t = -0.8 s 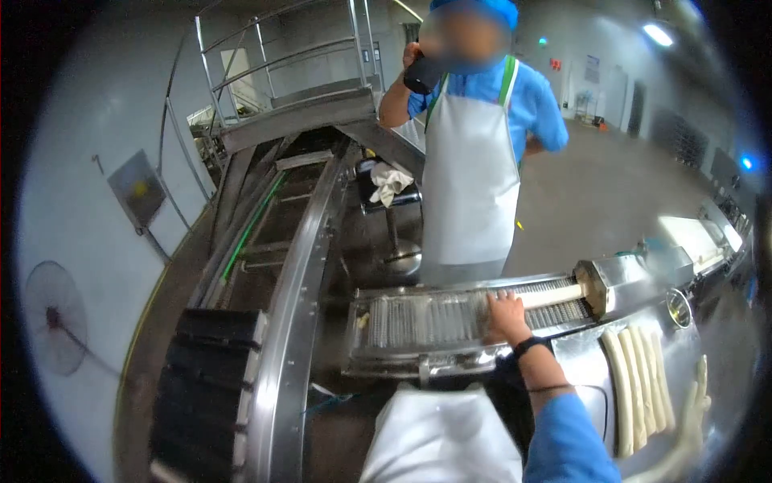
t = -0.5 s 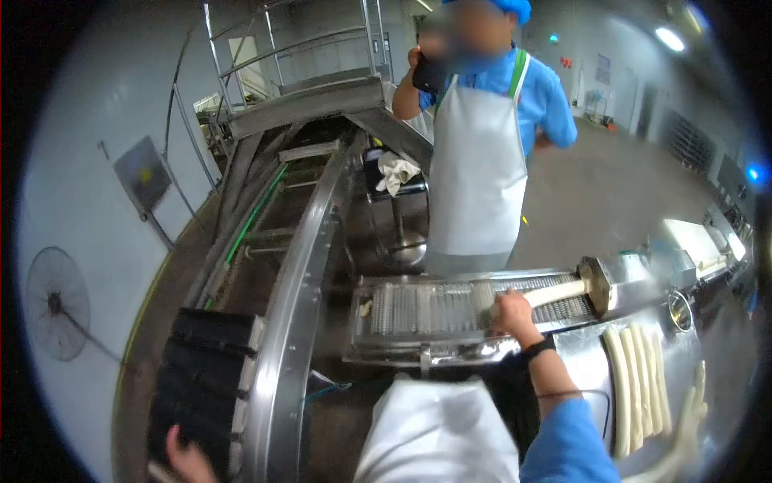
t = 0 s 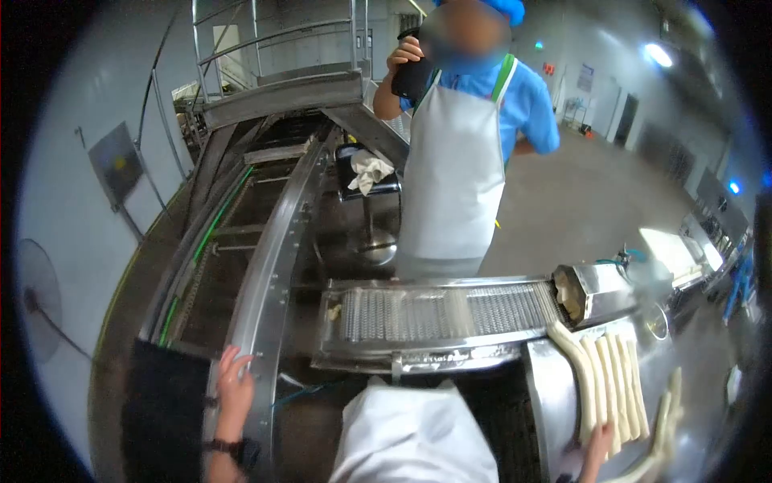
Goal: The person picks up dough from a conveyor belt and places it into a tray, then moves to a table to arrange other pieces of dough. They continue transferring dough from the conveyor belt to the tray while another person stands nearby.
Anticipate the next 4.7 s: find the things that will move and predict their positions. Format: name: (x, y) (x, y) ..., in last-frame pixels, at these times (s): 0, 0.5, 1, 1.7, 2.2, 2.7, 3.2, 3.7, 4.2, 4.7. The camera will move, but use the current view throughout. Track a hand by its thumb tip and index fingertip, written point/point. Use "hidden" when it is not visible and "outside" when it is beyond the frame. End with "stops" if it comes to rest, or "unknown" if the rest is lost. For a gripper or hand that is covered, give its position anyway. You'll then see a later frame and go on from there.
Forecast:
long dough log: hidden (543, 299) (543, 299) (543, 299) (543, 299) (476, 305) (449, 325) (397, 310) (196, 286) (182, 325)
bunch of dough logs: (602, 386) (602, 386) (602, 386) (602, 386) (602, 386) (602, 386) (602, 386) (602, 386) (590, 384) (578, 382)
left hand: (245, 375)/(248, 361) (262, 371)/(264, 359) (262, 368)/(262, 354) (267, 364)/(266, 350) (423, 327)/(412, 297) (431, 324)/(422, 301) (429, 344)/(426, 326) (358, 290)/(371, 294) (230, 271)/(235, 268) (213, 316)/(201, 303)
right hand: (595, 425)/(599, 424) (577, 395)/(607, 370) (581, 395)/(612, 371) (580, 439)/(609, 417) (590, 439)/(618, 430) (576, 430)/(610, 405) (560, 442)/(586, 407) (569, 442)/(583, 417) (565, 442)/(579, 425) (563, 432)/(579, 414)

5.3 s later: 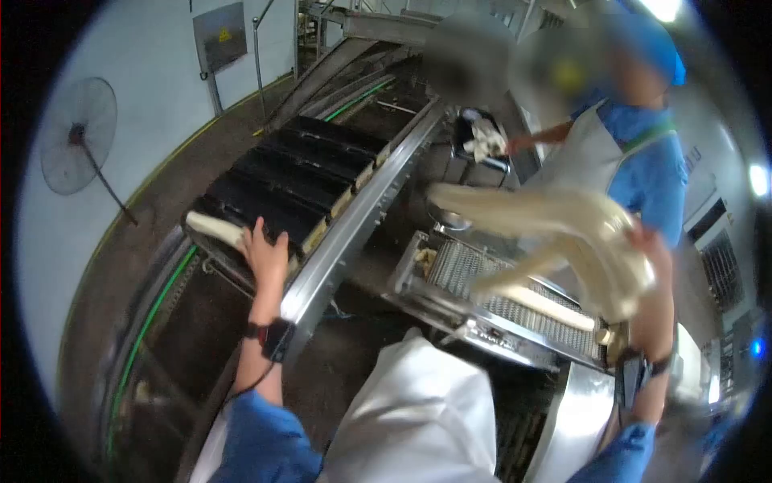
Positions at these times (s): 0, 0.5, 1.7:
long dough log: (232, 235) (205, 258) (205, 258)
bunch of dough logs: (567, 229) (290, 176) (249, 232)
long dough log: (543, 305) (528, 294) (287, 196)
left hand: (282, 233)/(255, 217) (274, 260)/(243, 245) (273, 261)/(269, 241)
right hand: (633, 224)/(599, 198) (465, 266)/(470, 245) (615, 256)/(609, 252)

